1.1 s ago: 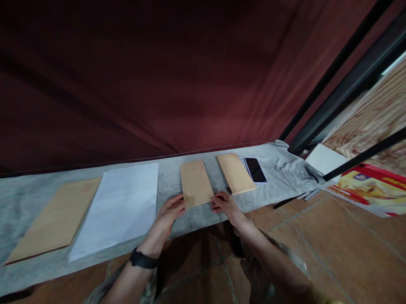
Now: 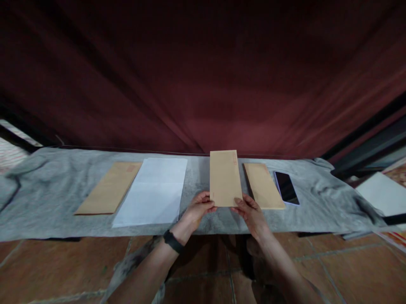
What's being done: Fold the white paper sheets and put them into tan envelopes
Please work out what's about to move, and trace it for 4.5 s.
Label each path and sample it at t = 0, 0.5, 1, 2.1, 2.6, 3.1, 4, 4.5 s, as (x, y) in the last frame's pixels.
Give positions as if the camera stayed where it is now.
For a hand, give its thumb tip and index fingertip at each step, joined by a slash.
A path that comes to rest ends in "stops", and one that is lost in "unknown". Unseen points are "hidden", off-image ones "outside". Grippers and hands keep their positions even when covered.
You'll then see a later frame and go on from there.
tan paper envelope: (225, 178) (231, 174) (213, 180) (216, 185) stops
left hand: (220, 204)/(215, 197) (220, 192)/(219, 192) (223, 201)/(218, 194) (208, 201)/(203, 187) (226, 229)/(225, 207) (214, 226)/(213, 207) (209, 208)/(210, 198) (219, 228)/(217, 205)
right hand: (238, 200)/(239, 197) (238, 198)/(231, 193) (225, 211)/(220, 194) (232, 207)/(237, 193) (234, 208)/(237, 195) (237, 207)/(240, 193) (221, 221)/(220, 205) (227, 224)/(224, 206)

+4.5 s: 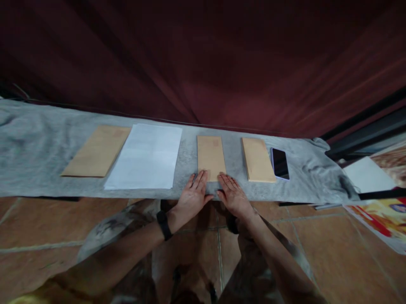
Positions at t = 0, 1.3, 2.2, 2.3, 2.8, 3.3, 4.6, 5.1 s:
tan paper envelope: (211, 157) (211, 157) (211, 157) (211, 157) (211, 155) (220, 148) (225, 147) (259, 151)
left hand: (210, 195)/(210, 176) (210, 200)/(204, 179) (209, 193)/(209, 181) (207, 190)/(208, 179) (209, 177)/(204, 168) (225, 179)/(220, 167) (229, 175)/(222, 173) (263, 175)/(252, 166)
right hand: (218, 192)/(218, 177) (219, 193)/(222, 178) (216, 193)/(218, 177) (216, 192)/(218, 177) (215, 189)/(217, 176) (231, 174)/(227, 166) (249, 166)/(246, 169) (278, 173)/(274, 169)

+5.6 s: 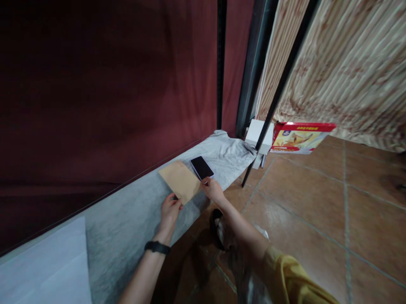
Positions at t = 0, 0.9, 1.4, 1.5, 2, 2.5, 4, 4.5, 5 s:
white paper sheet: (48, 270) (48, 270) (48, 270) (48, 270) (48, 270) (48, 270) outside (85, 266) (115, 254)
left hand: (185, 196)/(180, 194) (185, 201)/(181, 193) (185, 201)/(182, 193) (183, 205)/(181, 195) (149, 243)/(149, 228) (90, 268)/(68, 272) (57, 278)/(61, 282) (119, 250)/(123, 248) (81, 254)/(73, 253)
right hand: (203, 185)/(201, 184) (202, 190)/(201, 186) (203, 190)/(202, 186) (204, 191)/(204, 184) (161, 221)/(155, 219) (137, 243)/(132, 247) (133, 242)/(125, 247) (119, 224)/(121, 226) (130, 223)/(131, 219)

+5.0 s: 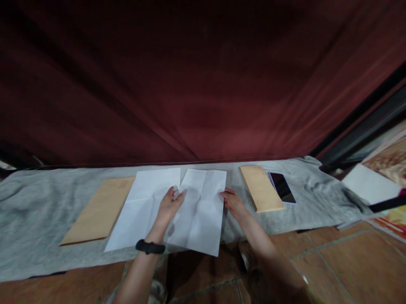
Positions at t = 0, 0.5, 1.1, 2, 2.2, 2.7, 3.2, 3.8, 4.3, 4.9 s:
white paper sheet: (200, 209) (222, 176) (209, 194) (212, 201) (212, 200) (212, 200) (212, 200) (214, 197) (213, 195) (212, 194)
left hand: (183, 193)/(177, 188) (179, 185)/(177, 185) (181, 188)/(185, 193) (194, 217)/(191, 204) (201, 207)/(201, 198) (213, 217)/(207, 201) (219, 235)/(218, 214) (203, 228)/(209, 220) (202, 217)/(200, 219) (197, 203)/(195, 207)
right hand: (219, 195)/(218, 192) (240, 173)/(237, 166) (234, 201)/(226, 200) (212, 222)/(207, 207) (212, 222)/(207, 206) (223, 212)/(220, 199) (228, 211)/(226, 198) (239, 210)/(229, 202) (236, 212)/(236, 217) (235, 197)/(235, 203)

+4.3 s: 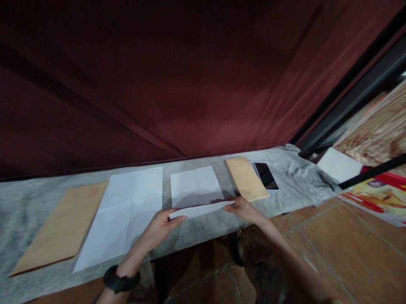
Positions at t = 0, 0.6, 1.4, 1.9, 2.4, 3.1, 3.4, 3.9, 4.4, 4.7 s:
left hand: (185, 218)/(185, 220) (181, 203)/(179, 207) (177, 200)/(174, 209) (176, 197)/(175, 204) stops
right hand: (223, 208)/(223, 212) (221, 192)/(222, 198) (218, 188)/(220, 191) (220, 188)/(220, 195) (218, 185)/(219, 190) (219, 187)/(219, 191) (220, 188)/(221, 191) (219, 188)/(222, 189) (218, 186)/(219, 185) (197, 196)/(197, 183)

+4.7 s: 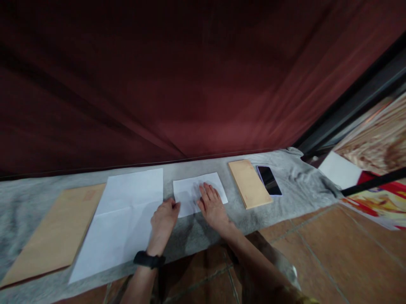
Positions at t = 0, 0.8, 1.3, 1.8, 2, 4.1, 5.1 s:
white paper sheet: (198, 194) (197, 199) (197, 197) (197, 197) (199, 198) (193, 206) (193, 206)
left hand: (177, 204)/(176, 209) (181, 214)/(180, 220) (212, 220)/(207, 202) (208, 229)/(200, 209) (206, 227)/(200, 209) (181, 205)/(180, 203) (204, 215)/(193, 198)
right hand: (200, 201)/(200, 187) (213, 197)/(219, 184) (214, 198)/(219, 185) (219, 194)/(222, 185) (218, 198)/(215, 195) (196, 208)/(192, 197) (200, 214)/(195, 201)

